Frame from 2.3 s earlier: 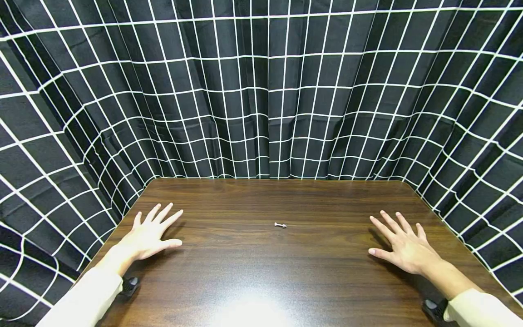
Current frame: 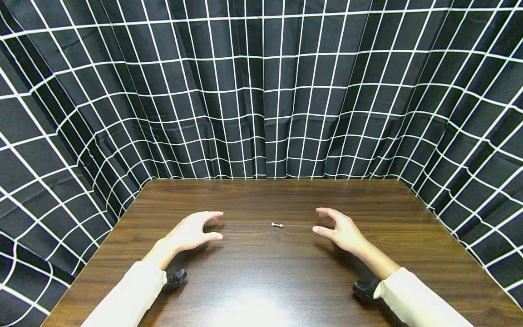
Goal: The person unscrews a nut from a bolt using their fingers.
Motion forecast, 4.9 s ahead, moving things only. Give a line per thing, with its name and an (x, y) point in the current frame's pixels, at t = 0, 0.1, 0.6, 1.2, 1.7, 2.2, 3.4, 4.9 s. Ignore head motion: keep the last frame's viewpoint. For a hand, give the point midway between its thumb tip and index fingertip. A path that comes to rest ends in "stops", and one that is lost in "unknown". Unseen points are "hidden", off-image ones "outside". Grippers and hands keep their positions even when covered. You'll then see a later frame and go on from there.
small silver bolt: (276, 224) (276, 224) (276, 224) (276, 224) (276, 224) (278, 225) (277, 225) (276, 213)
small silver nut: (281, 226) (281, 226) (281, 226) (281, 226) (281, 226) (282, 226) (281, 225) (281, 213)
left hand: (227, 225) (229, 224) (245, 225) (260, 223) (272, 220) (280, 222) (278, 226) (277, 213)
right hand: (321, 220) (318, 220) (304, 224) (295, 225) (291, 224) (288, 225) (287, 227) (287, 214)

